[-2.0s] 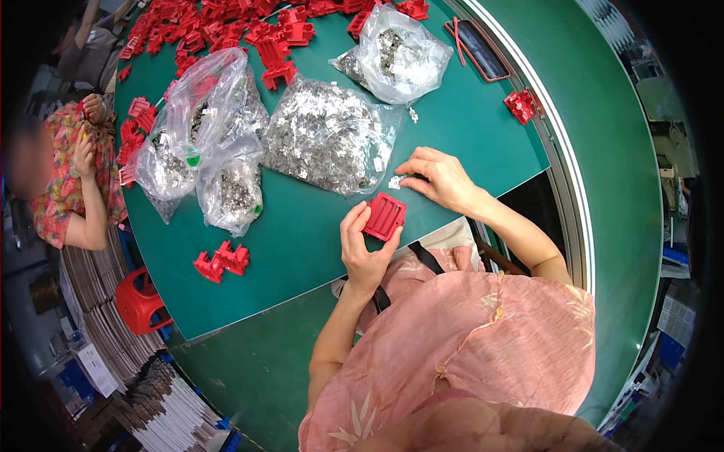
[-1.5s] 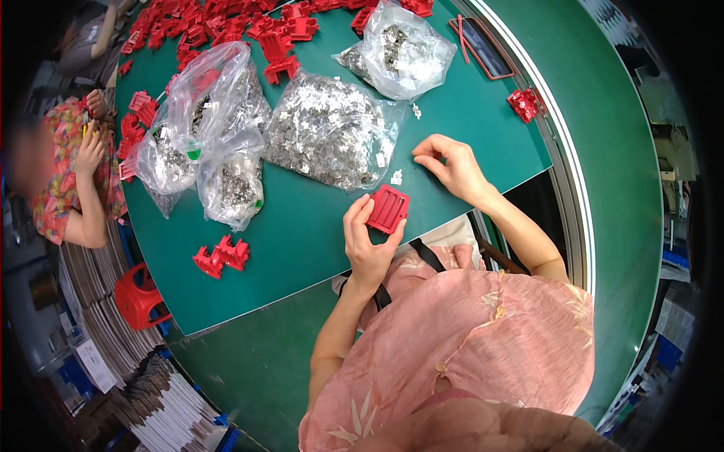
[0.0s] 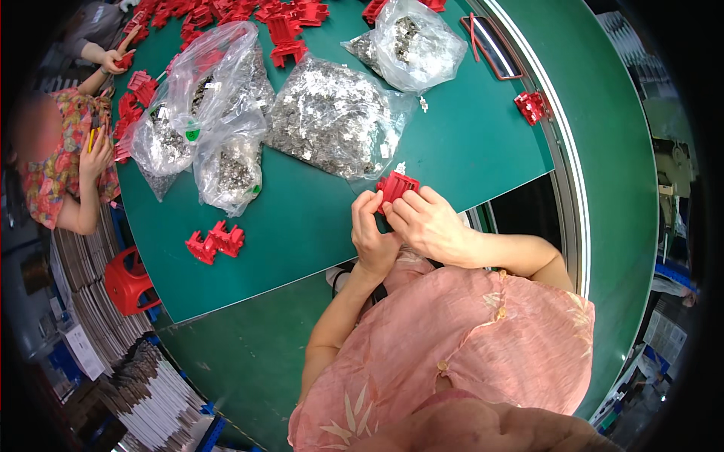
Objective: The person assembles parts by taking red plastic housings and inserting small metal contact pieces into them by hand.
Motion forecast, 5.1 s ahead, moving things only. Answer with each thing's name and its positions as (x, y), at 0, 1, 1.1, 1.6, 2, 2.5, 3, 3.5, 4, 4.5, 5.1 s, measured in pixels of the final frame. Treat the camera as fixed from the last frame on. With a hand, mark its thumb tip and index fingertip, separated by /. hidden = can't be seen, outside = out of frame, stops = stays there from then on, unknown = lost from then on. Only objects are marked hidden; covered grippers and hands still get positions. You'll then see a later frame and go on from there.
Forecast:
red plastic housing: (397, 190) (402, 197) (403, 197) (403, 197) (403, 197) (400, 199) (401, 202) (258, 236) (231, 232) stops
red plastic housing: (313, 14) (313, 14) (313, 14) (313, 14) (313, 14) (313, 14) (313, 14) (313, 14) (319, 19) (384, 142) (398, 196)
right hand: (401, 226)/(390, 207) (407, 65)/(407, 57) (407, 32)/(411, 28) (402, 31)/(408, 29) (423, 43)/(415, 34) (412, 185)/(404, 163) (409, 189)/(398, 181) (361, 34)/(354, 25) (325, 15)/(333, 12) (390, 107)/(391, 129) (434, 113)/(436, 107)

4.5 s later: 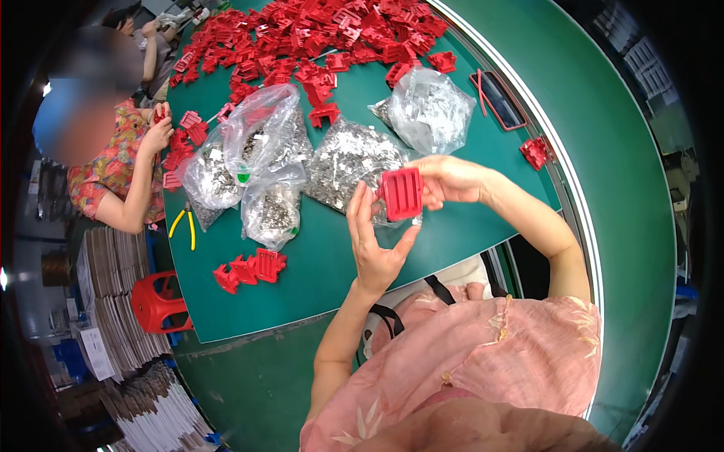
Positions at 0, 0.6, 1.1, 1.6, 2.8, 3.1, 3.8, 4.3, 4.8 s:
red plastic housing: (402, 193) (417, 242) (418, 246) (419, 246) (414, 257) (412, 250) (417, 239) (417, 238) (412, 230)
left hand: (414, 226)/(368, 188) (421, 257)/(403, 232) (424, 261)/(406, 235) (424, 262)/(408, 236) (424, 269)/(399, 248) (423, 263)/(399, 242) (427, 251)/(403, 232) (425, 250)/(404, 231) (424, 246)/(403, 230)
right hand: (407, 163)/(408, 182) (448, 167)/(449, 162) (507, 142)/(509, 137) (484, 180)/(483, 174) (414, 224)/(417, 216) (424, 216)/(421, 210) (442, 199)/(438, 197) (438, 195)/(437, 191) (417, 247)/(408, 238)

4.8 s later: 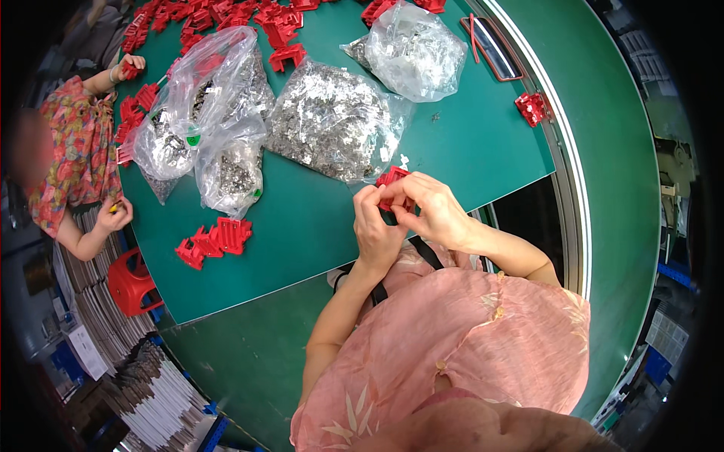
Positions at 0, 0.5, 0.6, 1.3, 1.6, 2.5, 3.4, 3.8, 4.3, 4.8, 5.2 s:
red plastic housing: (393, 186) (400, 192) (400, 191) (391, 187) (399, 196) (401, 198) stops
right hand: (399, 207)/(389, 196) (402, 231)/(378, 208) (402, 229)/(376, 208) (398, 204)/(382, 194) (376, 149)/(378, 145) (420, 192)/(412, 170) (412, 63)/(411, 58) (402, 62)/(406, 58) (400, 63)/(400, 57) (440, 140)/(436, 133) (427, 183)/(431, 181)

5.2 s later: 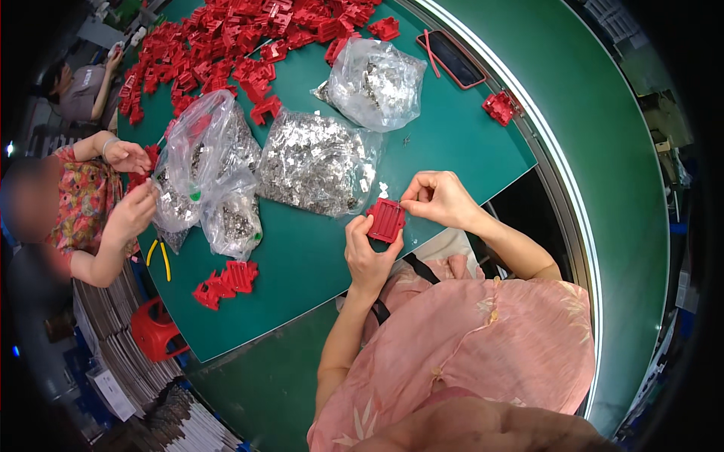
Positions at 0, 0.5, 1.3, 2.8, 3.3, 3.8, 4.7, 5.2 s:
red plastic housing: (385, 220) (382, 219) (266, 272) (230, 272) stops
red plastic housing: (256, 88) (256, 88) (256, 88) (373, 229) (374, 228) (371, 222) (368, 227) (387, 231)
left hand: (397, 230)/(370, 216) (397, 230)/(373, 215) (282, 274)/(252, 273) (388, 241)/(358, 216) (386, 240)/(360, 217) (387, 235)/(356, 215) (389, 232)/(348, 212) (390, 248)/(365, 213)
right hand: (408, 203)/(412, 201) (391, 206)/(395, 198) (336, 164)/(330, 163) (392, 206)/(393, 206) (362, 91)/(368, 86) (388, 97)/(386, 92) (391, 215)/(377, 199) (378, 209)/(369, 190)

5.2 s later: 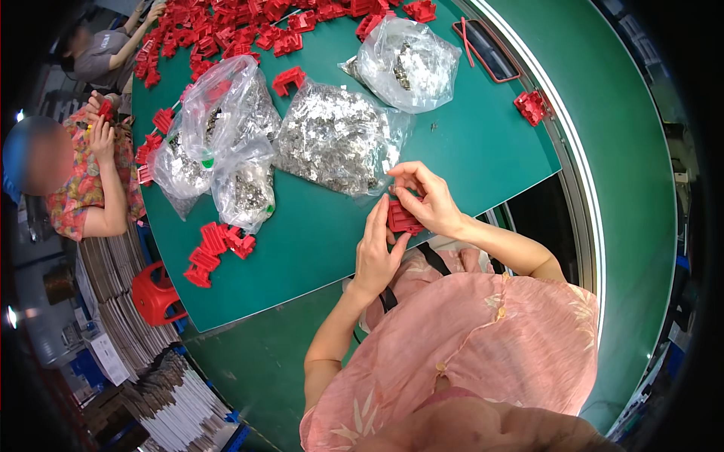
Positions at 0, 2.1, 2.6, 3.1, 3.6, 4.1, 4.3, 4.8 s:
red plastic housing: (405, 217) (391, 216) (397, 219) (401, 215) (402, 214) (401, 217) (393, 208) (385, 204)
left hand: (404, 234)/(383, 196) (404, 228)/(379, 205) (410, 226)/(384, 203) (414, 222)/(388, 200) (415, 221)/(389, 199) (416, 222)/(389, 200) (410, 214)/(381, 195) (407, 210)/(384, 194)
right hand: (397, 193)/(390, 172) (410, 172)/(404, 162) (419, 164)/(413, 156) (413, 154)/(406, 150) (423, 154)/(413, 149) (414, 153)/(407, 150) (416, 161)/(405, 154) (398, 215)/(390, 199)

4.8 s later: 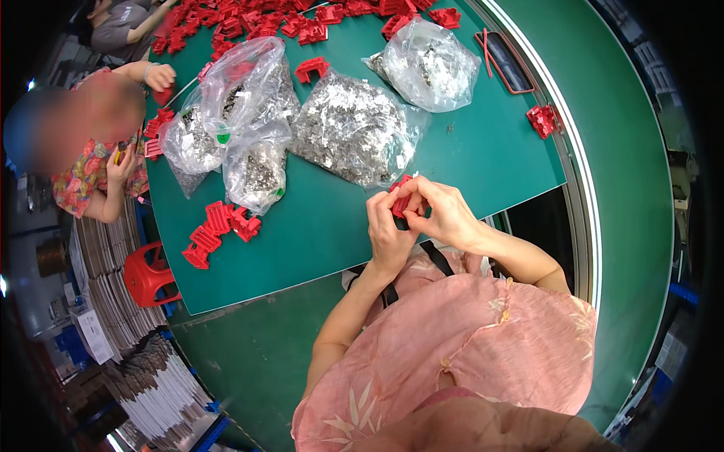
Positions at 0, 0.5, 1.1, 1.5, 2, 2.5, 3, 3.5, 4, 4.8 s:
red plastic housing: (402, 198) (410, 198) (409, 202) (404, 202) (406, 202) (408, 200) (409, 203) stops
right hand: (410, 212)/(404, 195) (407, 225)/(394, 208) (408, 242)/(385, 218) (427, 170)/(412, 153) (397, 144)/(396, 141) (391, 146)/(394, 140) (393, 150)/(386, 143) (404, 145)/(396, 128) (433, 198)/(426, 176) (427, 201)/(419, 182)

